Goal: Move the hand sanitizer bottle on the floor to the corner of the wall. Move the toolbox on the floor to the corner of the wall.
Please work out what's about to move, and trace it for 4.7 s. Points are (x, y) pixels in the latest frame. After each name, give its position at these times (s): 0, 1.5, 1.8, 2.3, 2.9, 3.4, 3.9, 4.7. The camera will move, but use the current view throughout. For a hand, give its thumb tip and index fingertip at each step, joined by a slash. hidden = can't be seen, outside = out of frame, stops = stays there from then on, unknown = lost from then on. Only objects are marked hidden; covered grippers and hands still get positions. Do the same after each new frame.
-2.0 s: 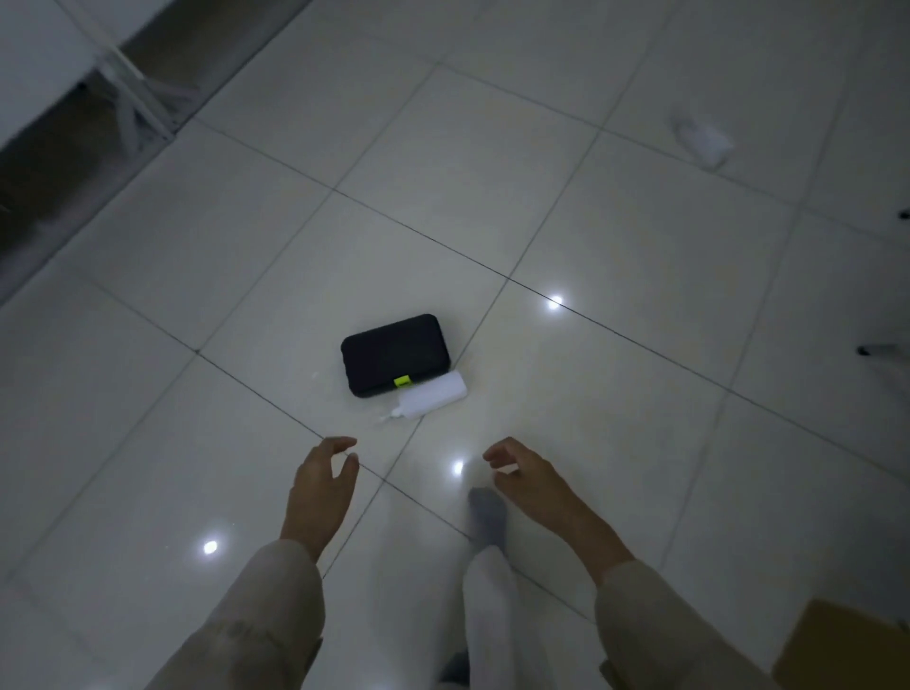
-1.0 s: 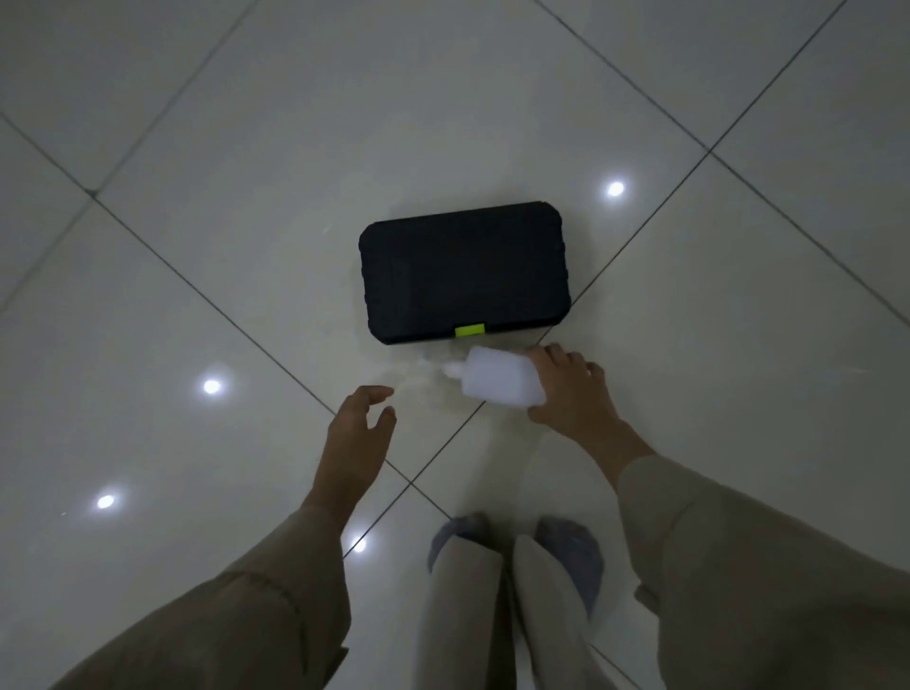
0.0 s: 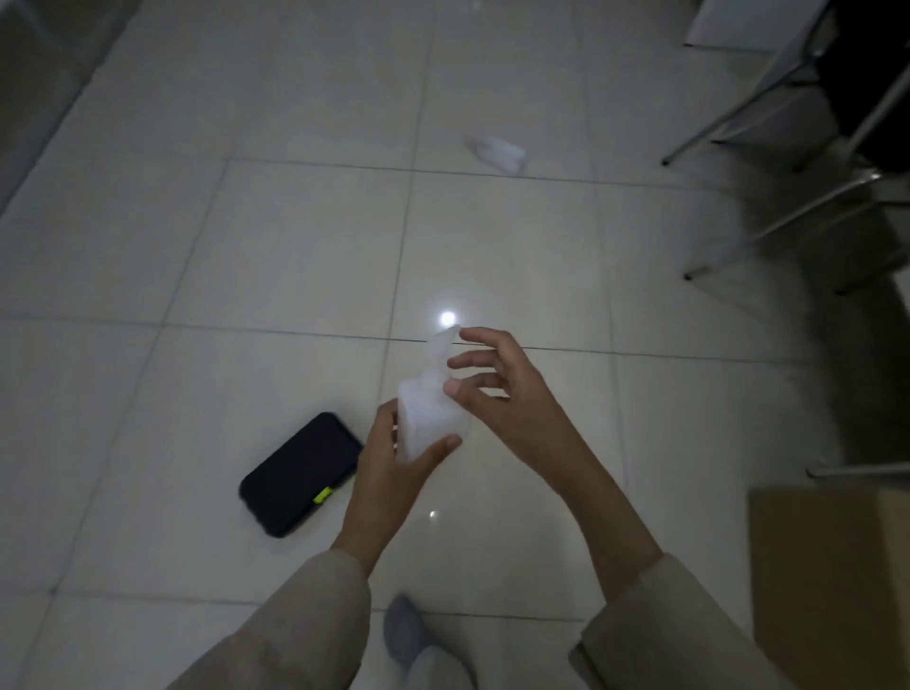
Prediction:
white pump bottle with amber residue: (431, 410) outside outside outside outside stops
left hand: (462, 439)/(423, 398) outside outside outside outside outside outside (273, 541)/(257, 537)
right hand: (448, 382)/(458, 334) outside outside outside outside outside outside (371, 452)/(370, 443)

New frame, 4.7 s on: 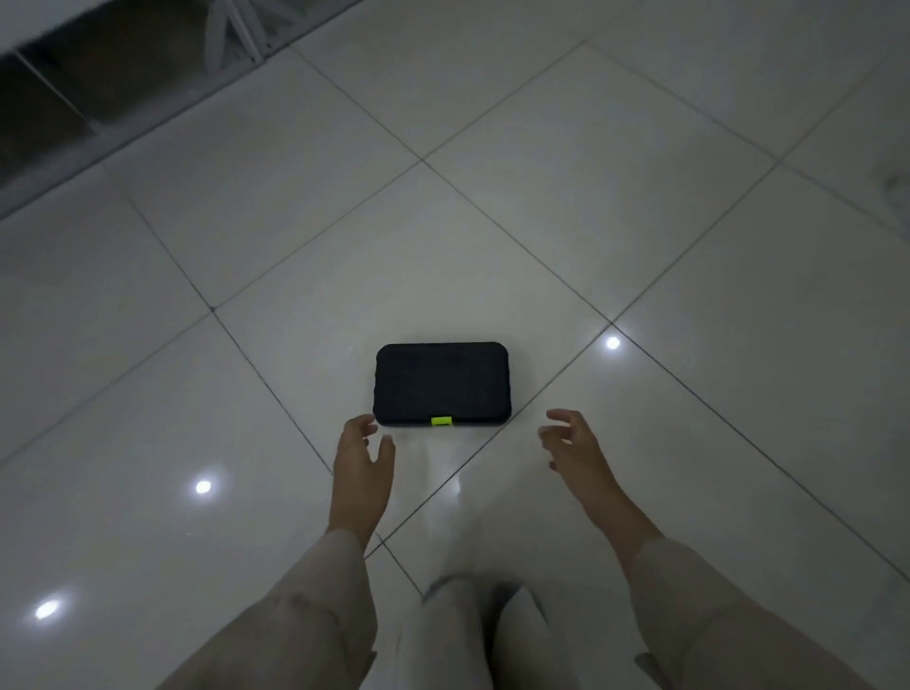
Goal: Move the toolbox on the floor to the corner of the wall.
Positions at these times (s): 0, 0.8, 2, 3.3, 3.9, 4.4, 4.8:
black toolbox with green latch: (442, 383) (443, 387) hidden hidden hidden outside outside
left hand: (386, 435)/(374, 416) (394, 405)/(379, 413) unknown
right hand: (538, 431)/(540, 418) (483, 379)/(506, 383) unknown

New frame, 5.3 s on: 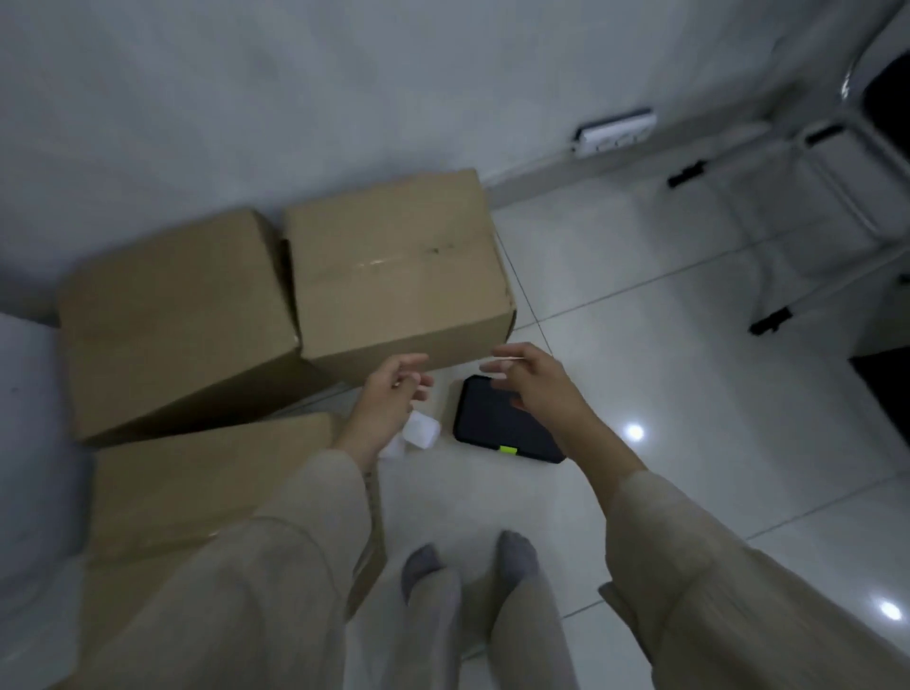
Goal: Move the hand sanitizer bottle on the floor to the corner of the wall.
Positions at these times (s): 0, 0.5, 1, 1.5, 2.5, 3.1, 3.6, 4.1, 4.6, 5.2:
left hand: (412, 375)/(427, 361) outside unknown
right hand: (508, 365)/(492, 354) outside unknown

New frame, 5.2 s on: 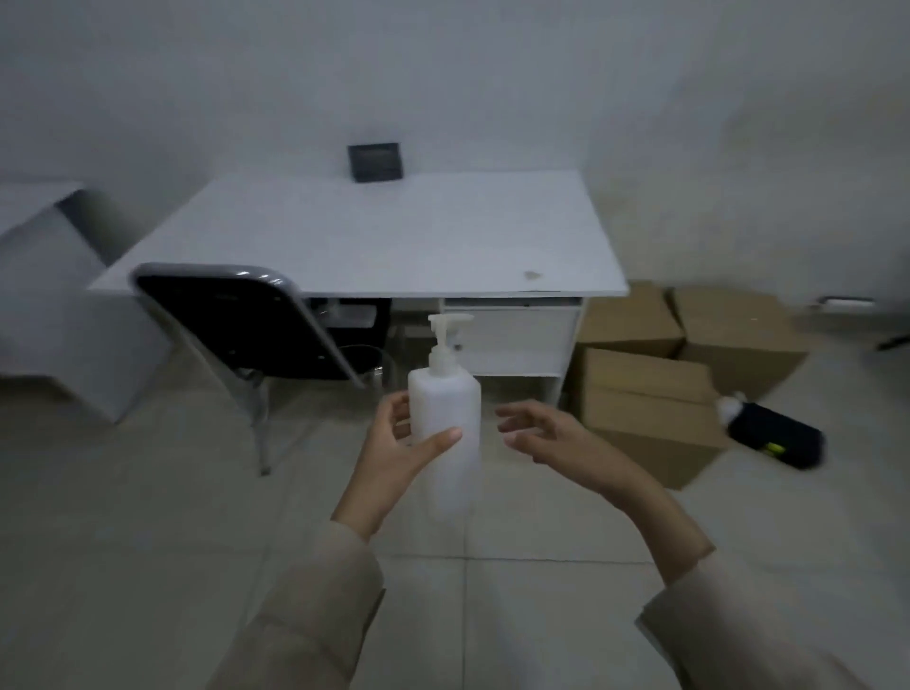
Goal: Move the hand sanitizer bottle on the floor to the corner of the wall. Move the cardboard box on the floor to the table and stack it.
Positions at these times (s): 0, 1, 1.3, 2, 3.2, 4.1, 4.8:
white pump bottle: (445, 431) (855, 294) (898, 292) outside (806, 403) stops
cardboard box with torn seam: (737, 337) (737, 337) (737, 337) (737, 337) (737, 337) (736, 330) (757, 310)
left hand: (462, 432)/(426, 392) (889, 299)/(858, 266) outside/(894, 264) (877, 273)/(885, 269) (793, 367)/(791, 346) (724, 343)/(697, 337) (739, 325)/(715, 326)
right hand: (503, 433)/(493, 411) outside outside outside (832, 387)/(826, 387) (808, 346)/(804, 346) (830, 305)/(820, 304)

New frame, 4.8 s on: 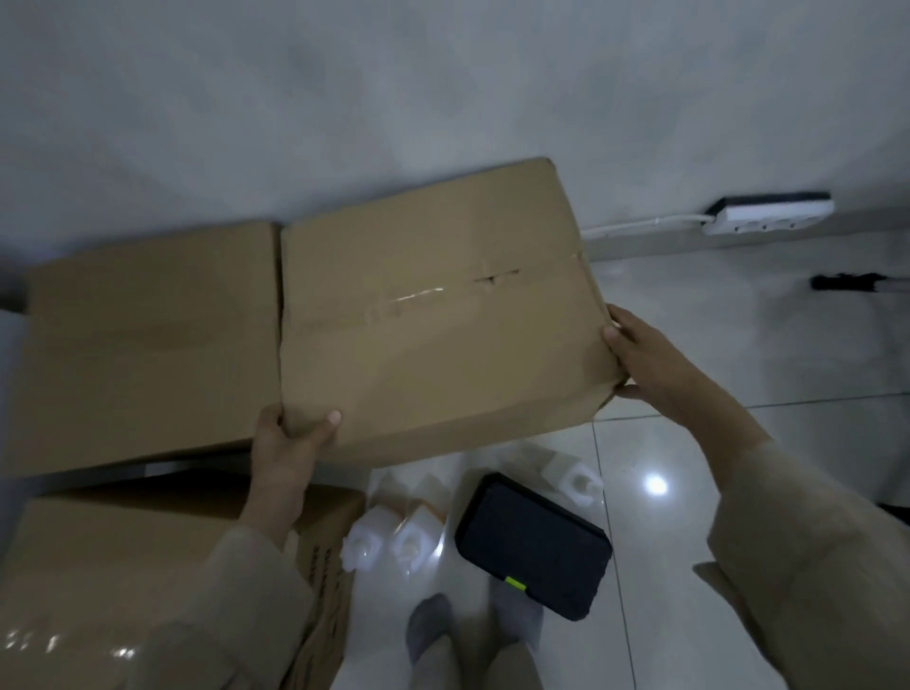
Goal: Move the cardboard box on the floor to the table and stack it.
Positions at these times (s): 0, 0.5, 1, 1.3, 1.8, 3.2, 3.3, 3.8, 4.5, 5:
cardboard box sealed with clear tape: (128, 583) (128, 583) (128, 583) (128, 583) (128, 583) (76, 665) outside hidden hidden outside
left hand: (336, 412)/(298, 398) outside outside outside outside outside outside unknown
right hand: (609, 320)/(597, 298) (527, 270)/(504, 199) (28, 295)/(75, 225) outside/(29, 245) outside/(14, 260) outside/(212, 656) outside unknown

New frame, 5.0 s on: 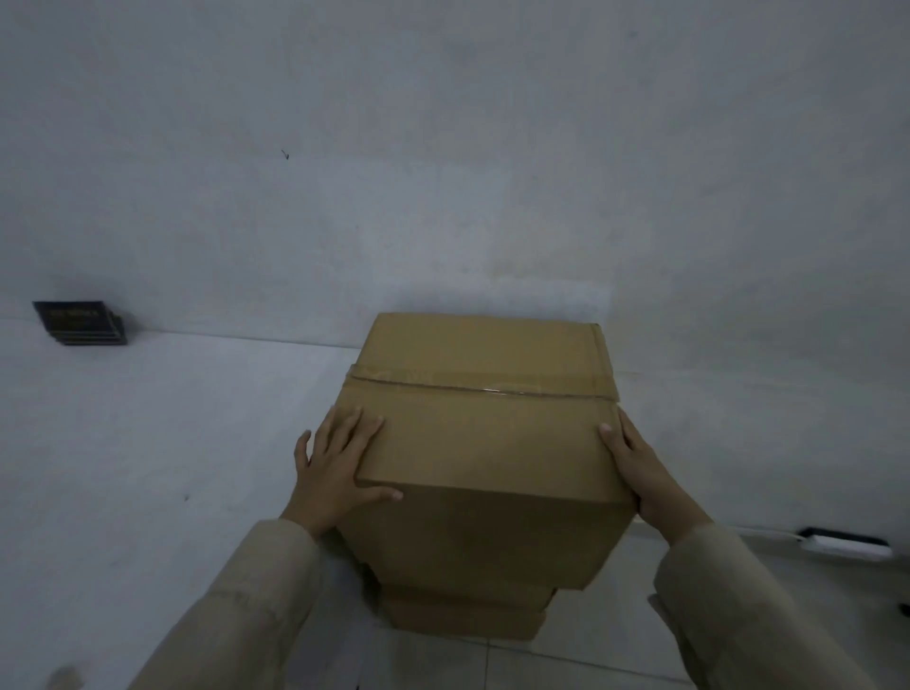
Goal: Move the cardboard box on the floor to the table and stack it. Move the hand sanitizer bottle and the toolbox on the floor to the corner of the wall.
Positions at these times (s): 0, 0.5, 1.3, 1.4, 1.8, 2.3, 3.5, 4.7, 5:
white pump bottle with amber residue: outside outside outside outside outside outside outside (572, 625) (547, 583)
white pump bottle: outside outside outside outside outside outside outside (545, 668) (538, 653)
cardboard box with torn seam: (466, 595) (466, 595) (494, 599) (497, 591) (483, 608) (474, 568) (492, 566) stops
cardboard box sealed with clear tape: (483, 434) (479, 417) (470, 406) (470, 406) (470, 406) (470, 406) hidden hidden hidden
left hand: (404, 497)/(376, 409) (400, 456)/(379, 386) (450, 553)/(402, 515) (453, 553)/(406, 517) (455, 567)/(432, 544) (440, 609)/(429, 587) outside/(571, 676) (552, 684)/(546, 639) (545, 668)/(536, 628)
right hand: (603, 418)/(607, 402) (588, 391)/(588, 378) (567, 562)/(580, 524) (563, 555)/(577, 519) (544, 569)/(567, 538) (507, 607)/(507, 591) outside/(592, 682) (565, 630)/(581, 611) (539, 593)/(556, 582)

